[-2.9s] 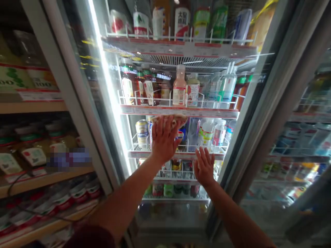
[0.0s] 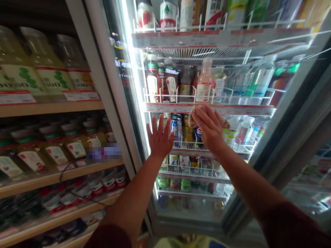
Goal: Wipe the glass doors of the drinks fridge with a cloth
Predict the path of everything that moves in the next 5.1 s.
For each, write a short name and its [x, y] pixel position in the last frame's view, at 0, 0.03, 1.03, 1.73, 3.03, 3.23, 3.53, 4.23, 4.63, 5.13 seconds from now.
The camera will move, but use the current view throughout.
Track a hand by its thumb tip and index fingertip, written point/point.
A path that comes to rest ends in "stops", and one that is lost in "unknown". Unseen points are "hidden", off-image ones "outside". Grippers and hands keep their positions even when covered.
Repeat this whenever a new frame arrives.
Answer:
beige cleaning cloth: [207, 117] [208, 115] [211, 127] [237, 125] [224, 123] [212, 133] [202, 110] [192, 99] [195, 105] [211, 112]
right hand: [201, 129]/[192, 119] [202, 125]/[194, 113] [209, 136]/[203, 125] [235, 136]/[231, 125] [224, 134]/[221, 123] [211, 139]/[209, 128] [204, 125]/[202, 113] [193, 110]/[186, 92] [194, 112]/[184, 95] [206, 119]/[201, 104]

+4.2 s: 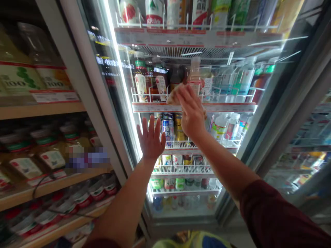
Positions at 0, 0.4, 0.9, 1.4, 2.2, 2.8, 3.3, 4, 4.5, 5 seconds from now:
beige cleaning cloth: [183, 99] [186, 104] [202, 110] [208, 120] [199, 142] [227, 128] [247, 130] [225, 118] [203, 111] [188, 121]
right hand: [185, 110]/[176, 91] [185, 111]/[175, 95] [198, 118]/[192, 104] [202, 127]/[199, 116] [192, 149]/[187, 141] [221, 139]/[224, 132] [240, 138]/[247, 131] [221, 127]/[221, 117] [197, 120]/[194, 106] [181, 128]/[173, 117]

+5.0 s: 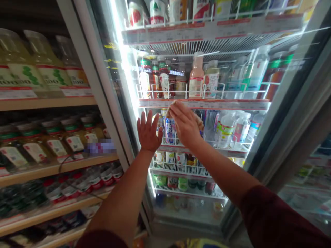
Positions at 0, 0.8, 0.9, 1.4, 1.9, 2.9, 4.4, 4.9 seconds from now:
beige cleaning cloth: [183, 115] [216, 99] [195, 120] [191, 116] [214, 94] [189, 111] [271, 102] [203, 116]
right hand: [175, 122]/[167, 111] [205, 111]/[202, 91] [193, 124]/[183, 109] [188, 122]/[174, 113] [214, 111]/[207, 96] [186, 116]/[172, 108] [264, 118]/[263, 104] [206, 121]/[192, 113]

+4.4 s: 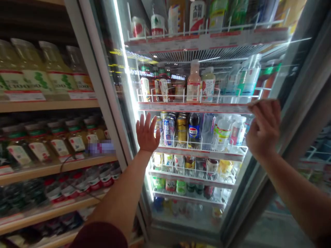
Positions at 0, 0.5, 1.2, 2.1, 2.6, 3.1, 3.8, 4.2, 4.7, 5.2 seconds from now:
beige cleaning cloth: [260, 107] [197, 119] [183, 109] [183, 130] [184, 148] [183, 138] [195, 155] [190, 146] [179, 142] [170, 150]
right hand: [255, 121]/[252, 109] [200, 124]/[186, 116] [182, 117]/[169, 106] [176, 135]/[164, 128] [176, 157]/[168, 152] [178, 150]/[169, 143] [192, 162]/[180, 157] [189, 154]/[181, 144] [181, 155]/[184, 139] [216, 152]/[226, 141]

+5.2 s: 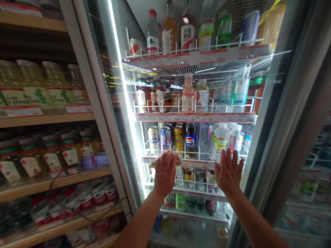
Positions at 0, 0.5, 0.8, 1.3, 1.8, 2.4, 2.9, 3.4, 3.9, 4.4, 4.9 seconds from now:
beige cleaning cloth: [166, 162] [169, 169] [143, 140] [151, 148] [149, 146] [159, 165] [162, 166] [166, 166] [176, 159] [181, 153] [177, 145]
left hand: [172, 164]/[175, 153] [170, 170]/[178, 161] [146, 150]/[148, 137] [162, 156]/[155, 144] [164, 152]/[155, 139] [172, 168]/[170, 156] [171, 167]/[171, 154] [176, 168]/[178, 156] [188, 165]/[190, 151] [192, 162]/[195, 148] [189, 155]/[189, 140]
right hand: [214, 163]/[223, 151] [213, 163]/[223, 151] [214, 163]/[223, 151] [214, 163]/[223, 151] [213, 163]/[224, 151] [213, 163]/[224, 151] [211, 165]/[214, 154] [210, 165]/[216, 154] [210, 166]/[220, 153] stops

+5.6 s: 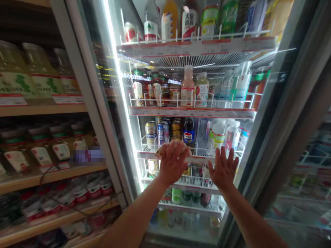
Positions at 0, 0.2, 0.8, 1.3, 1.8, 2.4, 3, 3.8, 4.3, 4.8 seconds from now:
beige cleaning cloth: [174, 151] [165, 138] [144, 138] [139, 147] [153, 145] [181, 146] [176, 123] [152, 145] [164, 137] [168, 126]
left hand: [185, 159]/[189, 146] [177, 149]/[180, 135] [159, 147]/[155, 132] [152, 154]/[148, 141] [167, 151]/[165, 136] [194, 156]/[198, 142] [191, 135]/[189, 118] [164, 151]/[164, 138] [178, 147]/[179, 132] [182, 138]/[184, 122]

